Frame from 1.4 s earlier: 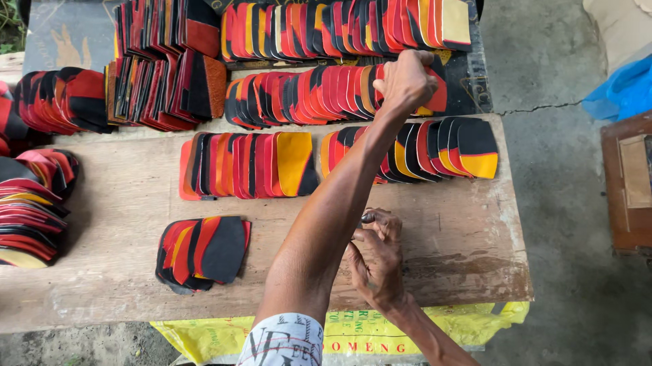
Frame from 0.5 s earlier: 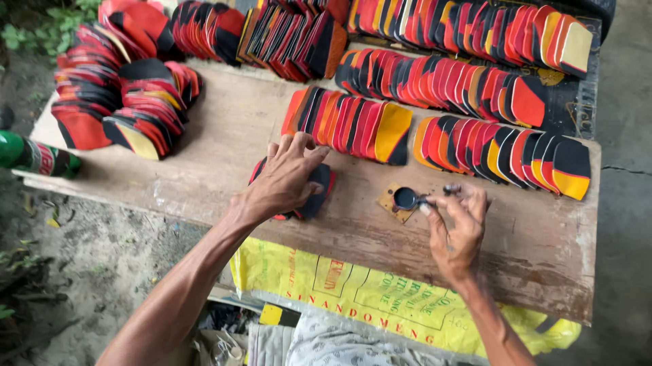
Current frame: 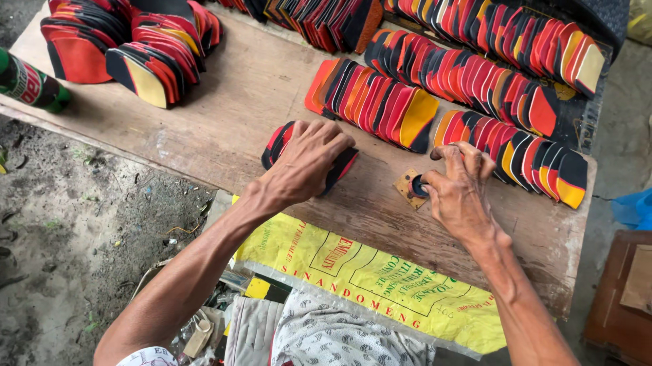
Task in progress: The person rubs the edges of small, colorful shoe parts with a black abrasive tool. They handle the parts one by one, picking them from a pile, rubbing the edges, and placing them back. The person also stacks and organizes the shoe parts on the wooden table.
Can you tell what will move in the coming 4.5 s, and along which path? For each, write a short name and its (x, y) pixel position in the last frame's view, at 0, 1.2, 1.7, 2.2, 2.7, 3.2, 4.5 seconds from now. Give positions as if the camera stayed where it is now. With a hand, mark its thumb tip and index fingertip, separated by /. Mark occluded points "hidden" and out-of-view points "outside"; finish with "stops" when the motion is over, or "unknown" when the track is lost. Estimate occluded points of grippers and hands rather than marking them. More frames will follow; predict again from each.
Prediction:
dark gray and red shoe part: (340, 165) (411, 192) (427, 196) (428, 205) (428, 205) (436, 195) (439, 185)
small black edge-rubbing tool: (421, 185) (441, 185) (452, 186) (458, 189) (456, 186) (460, 186) (450, 199)
left hand: (326, 163)/(351, 145) (410, 197)/(419, 164) (421, 205)/(434, 170) (419, 215)/(438, 183) (419, 217)/(439, 185) (427, 210)/(444, 169) (431, 206)/(445, 157)
right hand: (427, 191)/(424, 183) (443, 192)/(449, 183) (454, 194)/(456, 187) (468, 188)/(468, 182) (463, 192)/(462, 186) (466, 193)/(464, 186) (451, 207)/(450, 203)

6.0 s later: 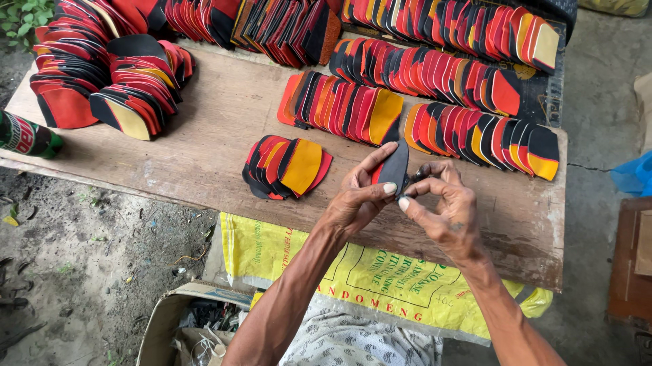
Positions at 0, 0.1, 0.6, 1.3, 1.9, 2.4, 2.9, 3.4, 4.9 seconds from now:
dark gray and red shoe part: (392, 170) (393, 169) (394, 174) (396, 197) (514, 72) (513, 106) (509, 97) stops
yellow and black shoe part: (301, 166) (301, 166) (301, 166) (301, 166) (301, 166) (301, 166) (301, 166) (297, 169) (375, 198)
small black edge-rubbing tool: (403, 194) (405, 190) (410, 188) (425, 178) (414, 182) (420, 183) (426, 183) (383, 185) (396, 193)
left hand: (390, 190)/(393, 146) (391, 190)/(394, 146) (389, 194)/(396, 149) (378, 217)/(405, 176) (497, 73)/(522, 38) (511, 89)/(518, 79) (456, 95)/(461, 68) (274, 178)/(293, 144) (373, 209)/(381, 174)
right hand: (405, 204)/(406, 196) (406, 200)/(409, 193) (412, 198)/(413, 191) (431, 178)/(434, 174) (414, 187)/(421, 182) (420, 190)/(425, 170) (426, 191)/(431, 186) (388, 188)/(385, 182) (400, 200)/(400, 193)

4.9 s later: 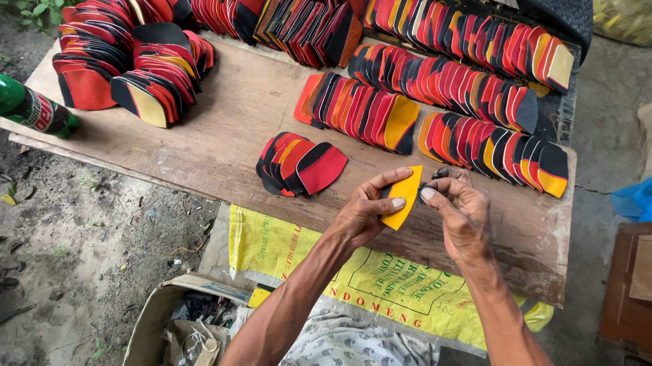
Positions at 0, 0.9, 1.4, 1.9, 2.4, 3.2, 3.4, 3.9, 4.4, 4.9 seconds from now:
yellow and black shoe part: (401, 195) (407, 205) (405, 207) (405, 205) (403, 192) (407, 192) (409, 192) (409, 182) (406, 179) (405, 179)
small black edge-rubbing tool: (423, 191) (437, 189) (438, 187) (434, 188) (419, 198) (425, 194) (427, 194) (428, 187) (418, 199) (415, 204)
left hand: (401, 204)/(408, 173) (404, 216)/(419, 183) (402, 218)/(418, 188) (402, 215)/(416, 183) (400, 206)/(410, 167) (403, 208)/(412, 166) (405, 209)/(413, 167) (408, 204)/(410, 158) (405, 199)/(407, 157) (404, 196)/(406, 156)
right hand: (427, 198)/(427, 191) (443, 186)/(443, 184) (447, 185)/(447, 181) (440, 190)/(440, 185) (421, 208)/(420, 203) (426, 201)/(428, 196) (428, 199)/(431, 193) (429, 192)/(429, 191) (417, 206)/(421, 203) (414, 212)/(418, 207)

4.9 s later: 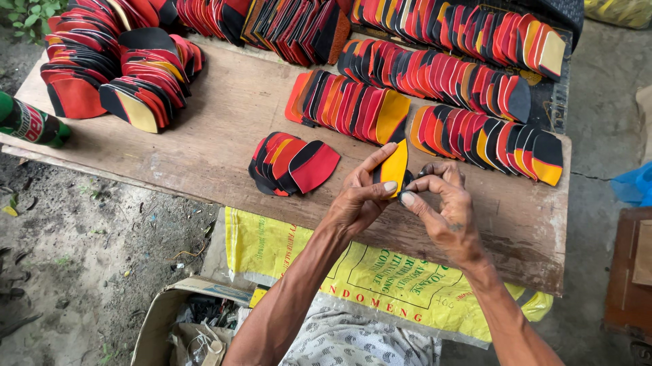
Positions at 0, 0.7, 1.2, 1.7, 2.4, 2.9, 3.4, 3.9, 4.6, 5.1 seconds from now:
yellow and black shoe part: (392, 169) (397, 176) (392, 169) (397, 188) (378, 208) (526, 70) (529, 107) (518, 103) stops
pinkish-red and black shoe part: (315, 166) (315, 166) (315, 166) (315, 166) (315, 166) (315, 166) (315, 166) (315, 166) (311, 170) (338, 191)
small black edge-rubbing tool: (404, 194) (413, 183) (402, 199) (421, 176) (421, 179) (423, 178) (431, 181) (439, 184) (389, 188) (391, 183)
left hand: (392, 187)/(393, 146) (394, 196)/(400, 151) (391, 188)/(395, 146) (389, 213)/(401, 162) (370, 223)/(393, 185) (513, 70)/(533, 39) (531, 92)/(531, 79) (468, 100)/(478, 73) (298, 166)/(311, 151) (342, 196)/(346, 172)
right hand: (403, 201)/(408, 196) (414, 191)/(416, 190) (403, 209)/(407, 201) (424, 180)/(425, 179) (423, 181)/(427, 180) (423, 182)/(429, 179) (431, 183)/(440, 162) (437, 192)/(443, 185) (396, 190)/(388, 186) (398, 190)/(399, 181)

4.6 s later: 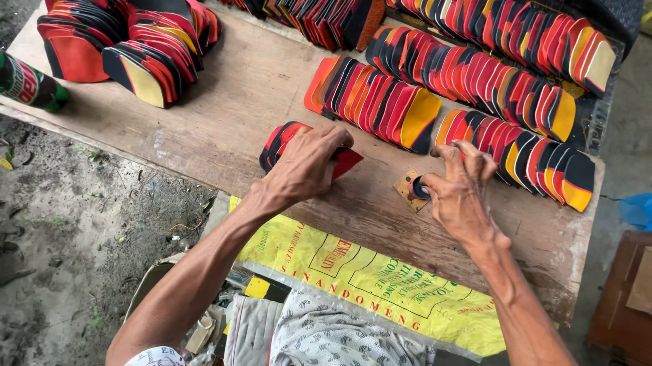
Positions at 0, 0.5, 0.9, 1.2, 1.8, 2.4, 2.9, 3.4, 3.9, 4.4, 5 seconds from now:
pinkish-red and black shoe part: (344, 163) (370, 187) (405, 193) (407, 200) (409, 193) (412, 190) (412, 184) (414, 181) (416, 180) (412, 171) (415, 170)
small black edge-rubbing tool: (422, 187) (427, 184) (432, 190) (442, 187) (440, 189) (437, 186) (431, 197) (431, 198) (433, 192) (427, 200) (428, 195)
left hand: (331, 158)/(347, 143) (375, 194)/(381, 168) (407, 201)/(415, 170) (407, 210)/(420, 179) (408, 209)/(418, 167) (411, 206)/(420, 162) (412, 209)/(419, 157) (413, 205)/(422, 155) (417, 202)/(421, 151) (412, 189)/(417, 148) (414, 189)/(418, 148)
right hand: (429, 190)/(421, 185) (434, 192)/(437, 183) (436, 195)/(436, 189) (448, 186)/(450, 182) (449, 190)/(448, 185) (443, 191)/(441, 186) (432, 203)/(433, 198) (432, 203)/(434, 199) (434, 200)/(435, 196) (430, 208)/(431, 203) (428, 202)/(431, 198)

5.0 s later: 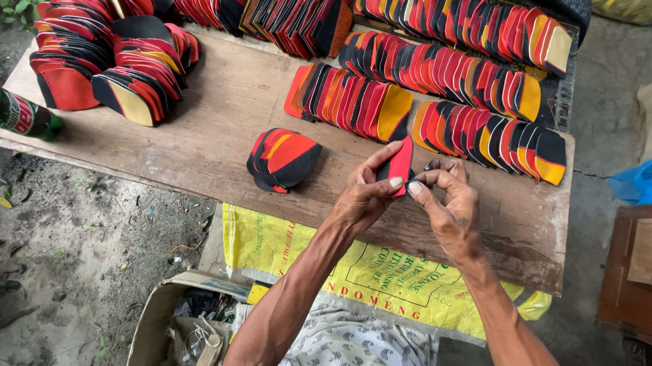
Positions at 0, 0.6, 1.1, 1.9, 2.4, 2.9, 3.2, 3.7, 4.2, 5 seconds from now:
pinkish-red and black shoe part: (397, 166) (395, 167) (400, 173) (403, 182) (399, 182) (398, 175) (395, 174) (398, 190) (393, 192) (382, 195)
small black edge-rubbing tool: (411, 186) (411, 185) (419, 176) (429, 172) (424, 173) (421, 175) (418, 174) (429, 167) (424, 169) (419, 174)
left hand: (397, 182)/(399, 146) (396, 183)/(397, 145) (402, 195)/(404, 148) (401, 203)/(409, 158) (403, 186)/(405, 158) (404, 179)/(402, 153) (401, 177)/(399, 152) (402, 197)/(409, 166) (397, 199)/(403, 169) (382, 199)/(394, 174)
right hand: (411, 193)/(414, 189) (410, 191)/(414, 188) (419, 176)/(424, 179) (433, 172)/(432, 172) (428, 176)/(427, 175) (424, 177)/(424, 182) (421, 177)/(421, 182) (434, 166)/(434, 169) (424, 171)/(425, 176) (420, 176)/(424, 176)

